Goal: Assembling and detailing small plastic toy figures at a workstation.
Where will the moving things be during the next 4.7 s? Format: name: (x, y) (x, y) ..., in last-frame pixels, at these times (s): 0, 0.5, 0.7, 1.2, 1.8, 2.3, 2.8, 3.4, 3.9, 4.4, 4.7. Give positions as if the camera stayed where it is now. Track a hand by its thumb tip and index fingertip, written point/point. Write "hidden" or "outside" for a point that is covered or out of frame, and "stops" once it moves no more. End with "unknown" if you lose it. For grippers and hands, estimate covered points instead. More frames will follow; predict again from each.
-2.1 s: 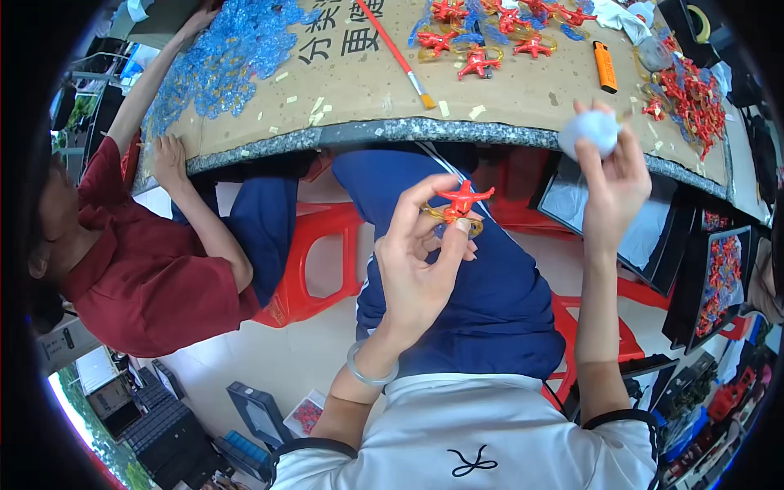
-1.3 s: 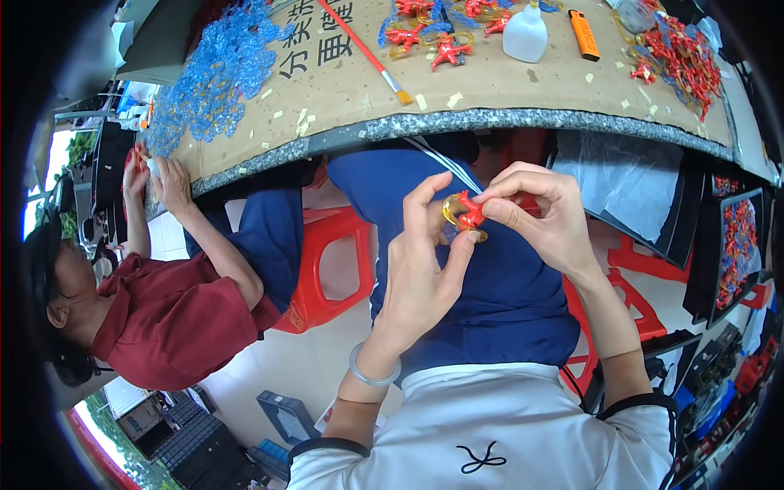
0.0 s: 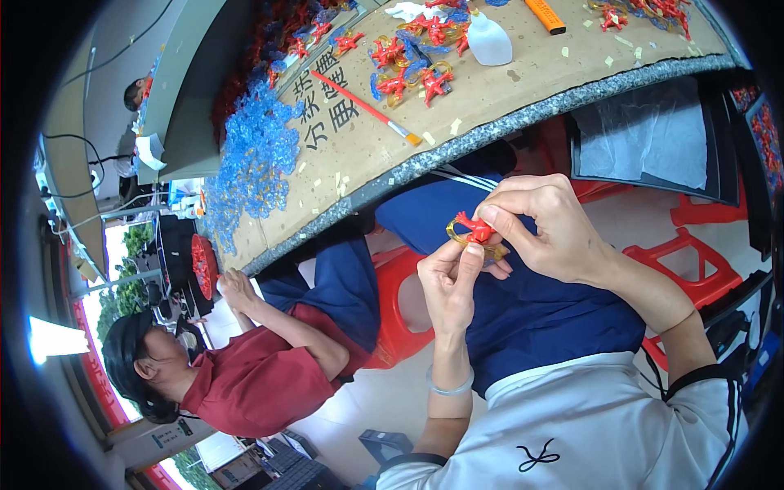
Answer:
left hand: (476, 243)/(492, 232) (469, 242)/(488, 232) (475, 236)/(482, 218) (476, 237)/(485, 218) (475, 240)/(484, 225) (480, 240)/(471, 226) (482, 244)/(476, 230) (482, 242)/(479, 229) (483, 241)/(481, 228) (489, 239)/(483, 223) (488, 235)/(485, 220)
right hand: (490, 215)/(494, 222) (490, 211)/(495, 216) (489, 208)/(492, 212) (492, 209)/(492, 210) (490, 211)/(498, 216) (494, 226)/(486, 208) (497, 229)/(491, 215) (495, 229)/(492, 210) (498, 228)/(494, 214) (511, 214)/(501, 208) (512, 211)/(499, 209)

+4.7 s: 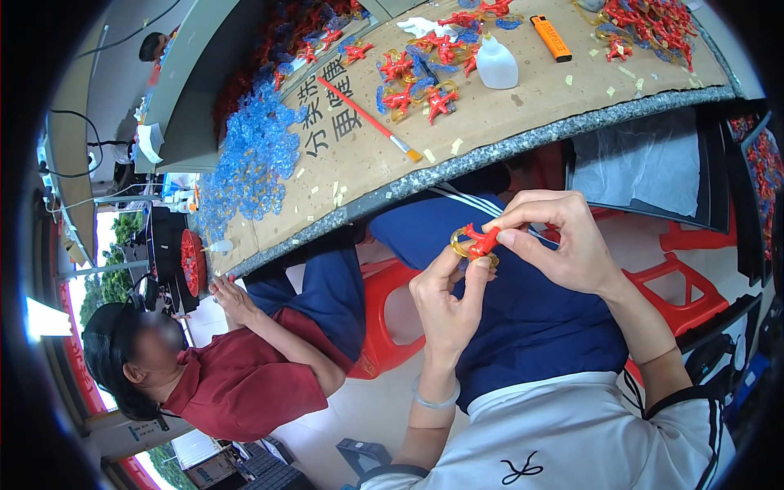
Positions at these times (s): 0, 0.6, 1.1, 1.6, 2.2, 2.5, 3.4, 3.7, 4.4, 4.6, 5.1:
red toy figure with yellow and blue base: (479, 243) (478, 249) (475, 234) (473, 246) (476, 249) (475, 246) (475, 255) (474, 255) (506, 237) (492, 220) (484, 224)
left hand: (482, 254)/(480, 240) (460, 250)/(480, 249) (450, 243)/(475, 222) (445, 233)/(457, 236) (444, 237)/(458, 241) (445, 239)/(457, 241) (443, 243)/(455, 248) (442, 241)/(454, 244) (491, 263)/(476, 210) (495, 251)/(458, 205) (486, 237)/(479, 218)
right hand: (508, 233)/(495, 230) (504, 232)/(485, 210) (497, 238)/(494, 213) (492, 250)/(491, 229) (496, 246)/(494, 227) (495, 245)/(493, 228) (495, 247)/(491, 234) (494, 246)/(490, 232) (513, 212)/(499, 198) (514, 211)/(501, 198) (501, 224)/(494, 210)

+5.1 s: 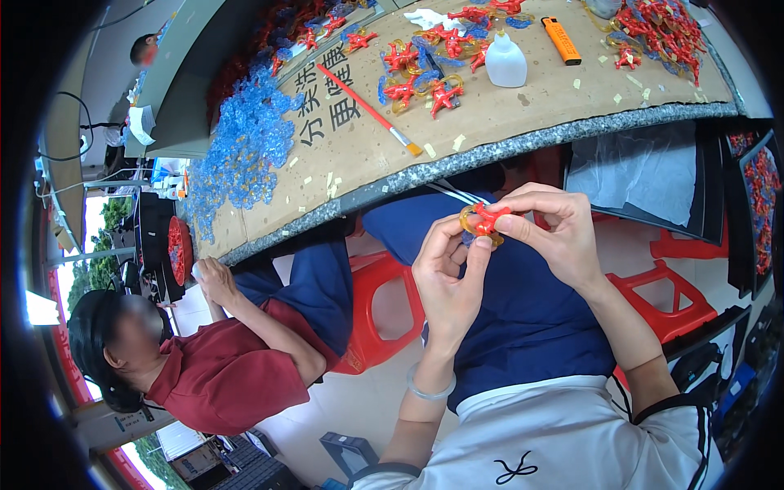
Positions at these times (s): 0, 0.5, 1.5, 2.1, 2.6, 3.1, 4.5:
left hand: (485, 237)/(478, 217) (487, 237)/(479, 217) (479, 242)/(476, 247) (491, 239)/(482, 207) (490, 231)/(489, 230) (484, 228)/(492, 230) (490, 233)/(482, 224)
right hand: (502, 224)/(494, 209) (505, 208)/(495, 200) (503, 208)/(514, 232) (514, 214)/(509, 206) (509, 214)/(504, 212) (511, 217)/(511, 210) (509, 226)/(507, 212)

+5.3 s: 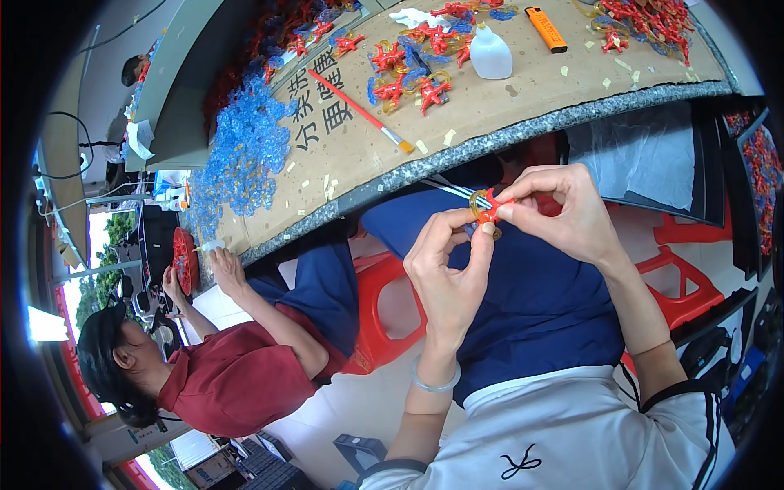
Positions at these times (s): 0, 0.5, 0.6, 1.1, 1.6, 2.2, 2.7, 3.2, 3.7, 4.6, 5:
red toy figure with yellow and blue base: (489, 209) (492, 216) (491, 217) (551, 221) (778, 209) hidden hidden hidden hidden hidden hidden
red toy figure with yellow and blue base: (431, 94) (431, 94) (431, 94) (431, 94) (431, 94) (431, 94) (431, 94) (411, 116) (416, 191) (414, 211) (363, 207)
left hand: (485, 223)/(478, 216) (472, 221)/(467, 199) (472, 222)/(468, 200) (514, 220)/(511, 198) (496, 219)/(502, 204) (497, 244)/(503, 224) (421, 230)/(431, 215) (387, 193)/(357, 159) (412, 198)/(400, 172) (412, 236)/(406, 214) (377, 222)/(361, 221)
right hand: (507, 209)/(502, 200) (510, 196)/(506, 196) (510, 197)/(507, 197) (569, 214)/(566, 216) (775, 217)/(766, 216) (545, 159)/(534, 144) (441, 107)/(422, 69) (423, 108)/(419, 83) (419, 176)/(407, 153) (394, 149)/(387, 139) (386, 117)/(385, 107)

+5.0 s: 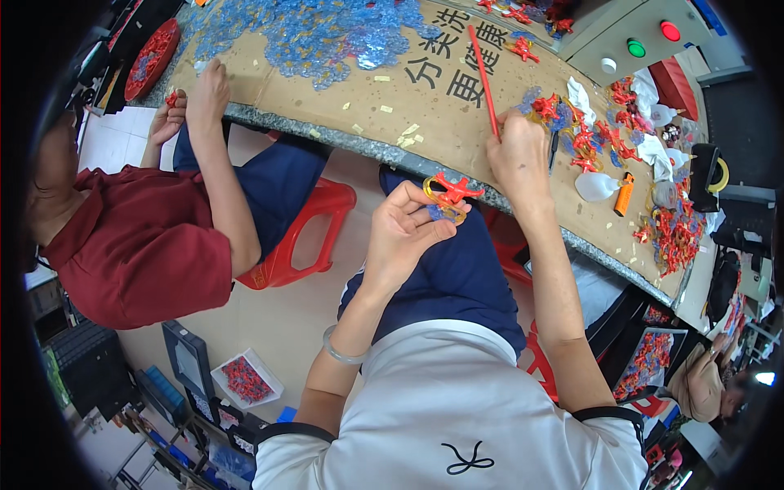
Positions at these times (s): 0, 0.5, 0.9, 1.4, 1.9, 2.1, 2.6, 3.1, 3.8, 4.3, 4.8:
red toy figure with yellow and blue base: (451, 197) (462, 193) (466, 192) (463, 193) (475, 211) (476, 215) (479, 216) (467, 225) (483, 221) (487, 223) (475, 218)
red-handled paintbrush: (486, 92) (607, 200) (621, 234) (629, 221) (563, 239) (565, 234) (569, 233) (554, 231) (567, 231) (572, 227) (554, 248)
left hand: (457, 222)/(439, 205) (470, 224)/(449, 203) (474, 224)/(454, 199) (471, 224)/(448, 203) (474, 223)/(464, 214) (467, 220)/(462, 218) (466, 218)/(465, 220) (441, 202)/(483, 230) (482, 233)/(478, 224) (483, 234)/(486, 230) (470, 232)/(460, 223)
right hand: (501, 135)/(507, 128) (520, 196)/(536, 183) (529, 211)/(542, 200) (536, 209)/(547, 193) (495, 192)/(506, 187) (494, 194)/(512, 196) (498, 195)/(519, 199) (492, 207)/(516, 204) (501, 201)/(523, 196) (501, 201)/(527, 200) (493, 210)/(516, 203)

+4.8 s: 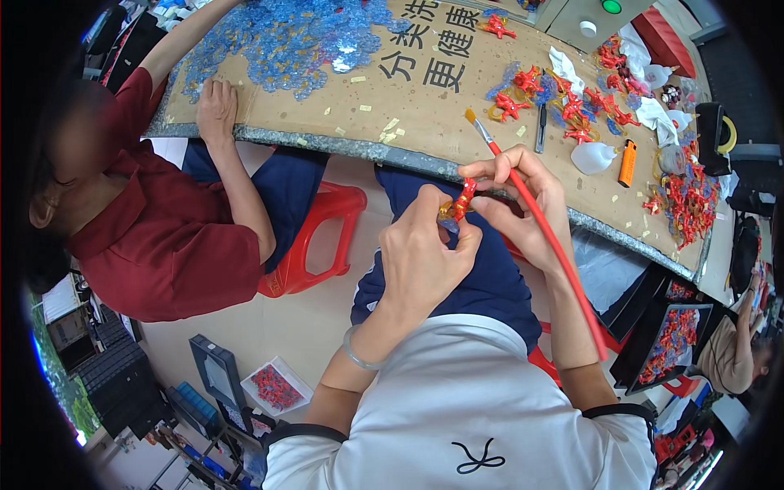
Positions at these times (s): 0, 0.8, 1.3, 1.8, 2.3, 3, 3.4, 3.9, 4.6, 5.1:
red toy figure with yellow and blue base: (461, 205) (464, 212) (470, 212) (467, 217) (472, 203) (471, 191) (464, 196) (457, 179) (456, 189) (464, 187)
red-handled paintbrush: (546, 228) (544, 245) (556, 244) (565, 238) (568, 213) (637, 207) (640, 241) (541, 243) (607, 231) (521, 251)
left hand: (459, 220)/(447, 211) (466, 219)/(452, 217) (468, 226)/(453, 222) (471, 228)/(450, 222) (467, 220)/(457, 211) (466, 204)/(468, 182) (460, 214)/(458, 189) (458, 188)/(456, 175) (444, 185)/(459, 160) (455, 192)/(441, 155)
right hand: (477, 194)/(500, 184) (477, 193)/(508, 194) (487, 190)/(518, 193) (486, 191)/(521, 190) (499, 182)/(523, 180) (559, 194)/(536, 188) (548, 181)/(536, 189) (482, 205)/(516, 192) (571, 213)/(534, 179) (466, 227)/(513, 207)

